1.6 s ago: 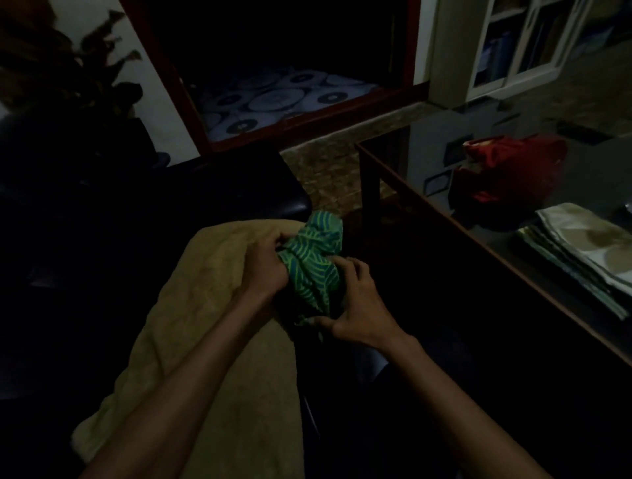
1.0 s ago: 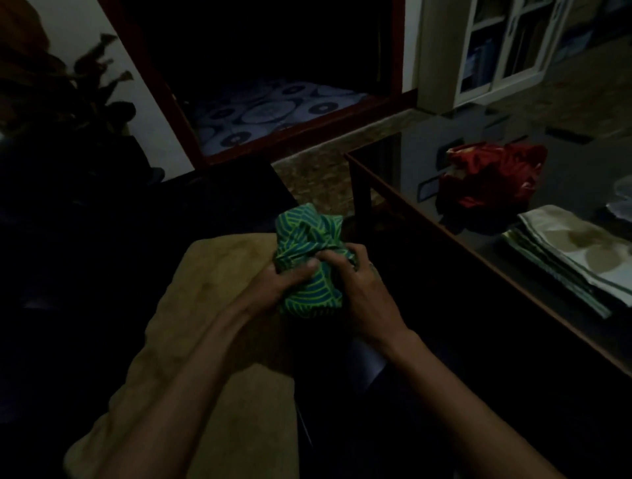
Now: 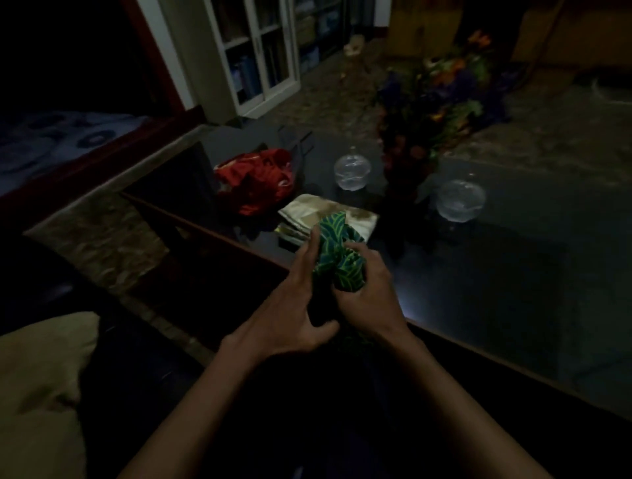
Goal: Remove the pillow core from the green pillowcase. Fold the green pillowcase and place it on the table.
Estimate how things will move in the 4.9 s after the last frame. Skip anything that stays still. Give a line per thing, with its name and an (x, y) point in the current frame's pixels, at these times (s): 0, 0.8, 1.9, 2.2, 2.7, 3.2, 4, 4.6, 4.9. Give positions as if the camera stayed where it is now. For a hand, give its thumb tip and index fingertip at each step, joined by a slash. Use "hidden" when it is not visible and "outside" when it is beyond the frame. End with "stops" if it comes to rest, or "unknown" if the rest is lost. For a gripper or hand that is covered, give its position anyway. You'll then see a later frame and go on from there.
bright green striped pillowcase: (339, 257) (535, 246) (449, 231) (422, 242) stops
crumpled red cloth: (257, 180) (257, 180) (257, 180) (257, 180) (263, 168) (358, 158) (481, 217) (491, 206) (491, 206)
green and cream leaf-patterned pillowcase: (321, 219) (321, 219) (321, 219) (321, 219) (321, 219) (321, 219) (331, 235) (313, 216) (247, 231)
left hand: (342, 320)/(316, 226) (485, 300)/(479, 232) (382, 267)/(383, 227) (274, 204)/(260, 182) (265, 189)/(256, 179) (329, 171)/(327, 161) (352, 270)/(358, 257) (295, 188)/(306, 197) (203, 182)/(204, 182)
right hand: (326, 283)/(339, 248) (501, 274)/(515, 239) (407, 259)/(439, 226) (321, 222)/(331, 198) (268, 204)/(285, 153) (358, 193)/(375, 158) (449, 251)/(500, 214) (291, 234)/(314, 172) (289, 212)/(268, 212)

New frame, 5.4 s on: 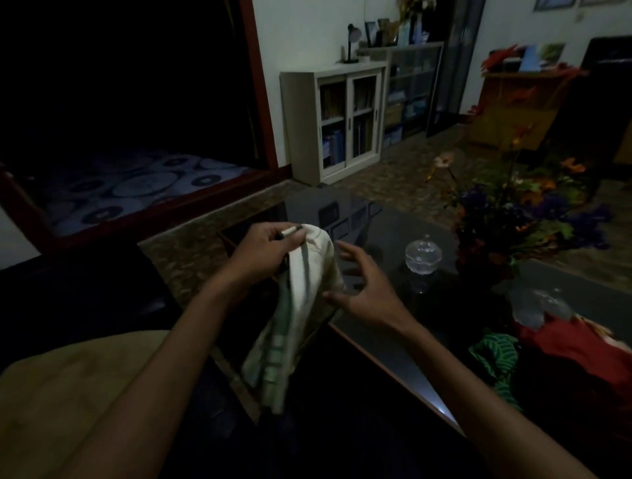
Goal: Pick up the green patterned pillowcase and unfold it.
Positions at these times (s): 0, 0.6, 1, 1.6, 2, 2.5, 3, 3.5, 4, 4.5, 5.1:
green and cream leaf-patterned pillowcase: (294, 306) (293, 312) (296, 314) (292, 301) (241, 308) (230, 323) (255, 266) (251, 275) (281, 282) (266, 248) (212, 248)
left hand: (302, 232)/(309, 235) (299, 232)/(288, 237) (250, 237)/(250, 252) (196, 232)/(209, 229) (137, 180)/(151, 189) (200, 182)/(209, 192) (156, 217)/(162, 212) (141, 179)/(144, 179) (256, 270)/(230, 263) (190, 214)/(188, 212) (113, 140)/(125, 133)
right hand: (322, 290)/(335, 245) (321, 256)/(307, 255) (310, 228)/(302, 223) (337, 213)/(330, 230) (361, 325)/(375, 314) (244, 263)/(233, 242) (254, 167)/(258, 161) (260, 209)/(282, 233) (259, 164)/(263, 193) (294, 169)/(308, 147) (280, 208)/(309, 174)

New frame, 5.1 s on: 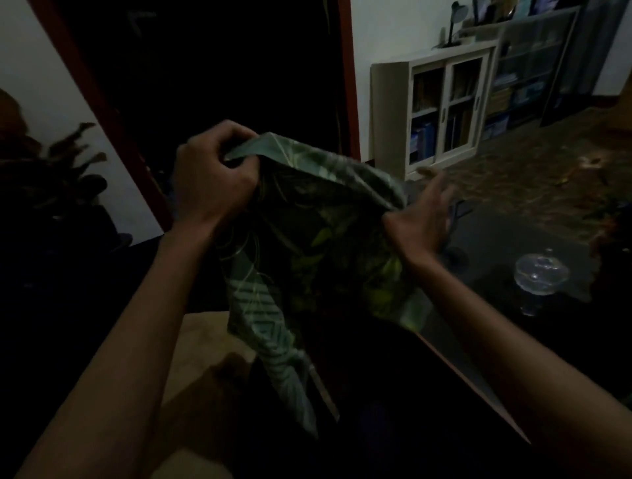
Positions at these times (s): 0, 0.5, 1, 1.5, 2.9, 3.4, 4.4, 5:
green and cream leaf-patterned pillowcase: (316, 247) (288, 309) (271, 323) (286, 372) (307, 357) (288, 352) (280, 354) (255, 284)
left hand: (252, 146)/(260, 139) (192, 220)/(199, 229) (139, 257)/(139, 257) (256, 330)/(246, 298) (306, 296)/(310, 305) (280, 293)/(279, 279) (227, 333)/(238, 304) (174, 226)/(181, 211)
right hand: (385, 210)/(421, 176) (385, 249)/(404, 261) (373, 296)/(366, 282) (364, 292)/(359, 296) (346, 324)/(341, 285) (326, 300)/(314, 267) (323, 329)/(309, 295) (273, 214)/(276, 204)

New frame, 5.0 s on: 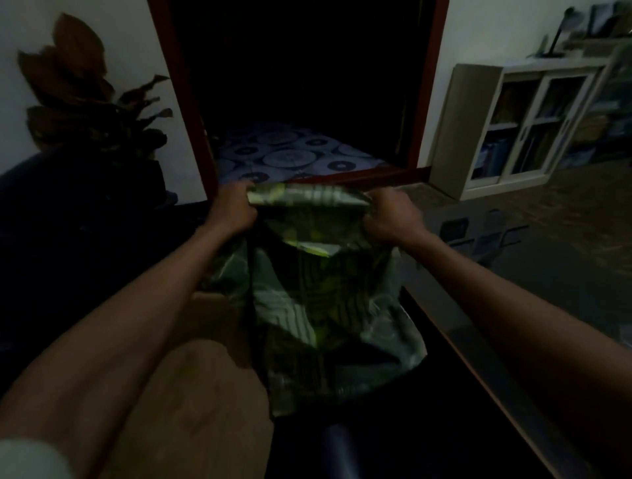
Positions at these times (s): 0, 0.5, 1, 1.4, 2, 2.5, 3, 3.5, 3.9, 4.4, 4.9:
green and cream leaf-patterned pillowcase: (321, 291) (257, 224) (269, 271) (270, 277) (267, 282) (242, 348) (251, 338) (247, 338) (245, 333) stops
left hand: (246, 207)/(254, 191) (211, 229)/(219, 217) (228, 250)/(231, 248) (230, 260)/(231, 255) (221, 299)/(213, 293) (174, 399)/(175, 394) (179, 334)/(190, 325) (183, 363)/(145, 343) (193, 359)/(189, 345) (155, 336)/(161, 338) (155, 362)/(149, 362)
right hand: (362, 219)/(364, 206) (300, 249)/(302, 240) (308, 311)/(322, 305) (318, 324)/(321, 318) (311, 334)/(314, 332) (311, 394)/(304, 395) (309, 393)/(319, 406) (303, 392)/(317, 373) (285, 352)/(298, 353) (289, 363)/(298, 341) (311, 346)/(300, 349)

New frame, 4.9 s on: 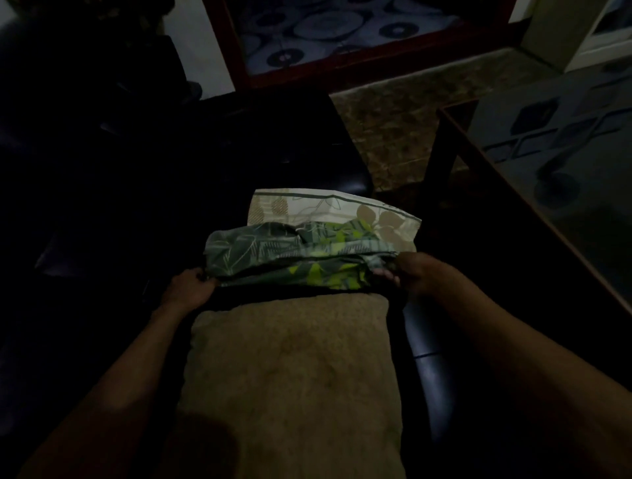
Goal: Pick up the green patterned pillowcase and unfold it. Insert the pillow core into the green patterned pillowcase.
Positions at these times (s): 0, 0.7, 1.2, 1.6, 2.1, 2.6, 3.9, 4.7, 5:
green and cream leaf-patterned pillowcase: (311, 244) (305, 250) (311, 264) (316, 269) (319, 274) (321, 293) (321, 353) (343, 393) (346, 391)
tan pillow core: (291, 387) (291, 387) (291, 387) (291, 387) (294, 431) (298, 445) outside stops
left hand: (219, 278)/(212, 278) (205, 310)/(215, 310) (198, 343)/(204, 341) (180, 321)/(198, 328) (186, 324)/(205, 332) (194, 317)/(211, 331) (182, 353)/(189, 319) outside/(262, 414) outside/(310, 466)
right hand: (395, 265)/(381, 267) (379, 289)/(386, 290) (389, 329)/(392, 304) (405, 298)/(410, 323) (364, 307)/(386, 290) (336, 365)/(349, 321) outside/(268, 463) (374, 453)/(402, 459) (402, 399)/(415, 431)

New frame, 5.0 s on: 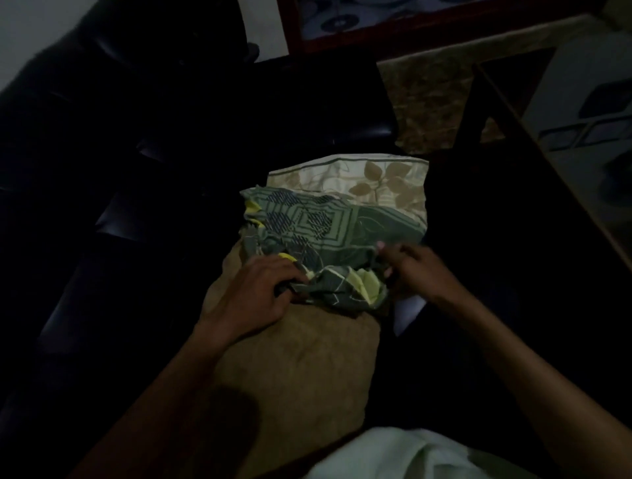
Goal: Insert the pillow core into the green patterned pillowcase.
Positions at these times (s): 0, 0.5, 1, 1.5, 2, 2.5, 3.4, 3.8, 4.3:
green and cream leaf-patterned pillowcase: (336, 232) (334, 234) (337, 220) (350, 81) (375, 113) (390, 14) (301, 146) (320, 172) (320, 172)
tan pillow core: (286, 370) (286, 370) (288, 361) (352, 288) (360, 283) (391, 235) (359, 287) (377, 327) (362, 314)
left hand: (295, 291)/(305, 281) (343, 315)/(329, 281) (370, 313)/(342, 228) (369, 203)/(332, 147) (366, 184)/(365, 158) (308, 142)/(316, 142) (293, 214)/(282, 211) (321, 292)/(313, 281) (325, 248)/(282, 234)
right hand: (376, 244)/(382, 270) (370, 258)/(373, 266) (360, 219)/(366, 211) (327, 125)/(362, 108) (398, 162)/(399, 153) (302, 124)/(340, 89) (362, 171)/(398, 167) (383, 278)/(426, 264) (367, 229)/(399, 204)

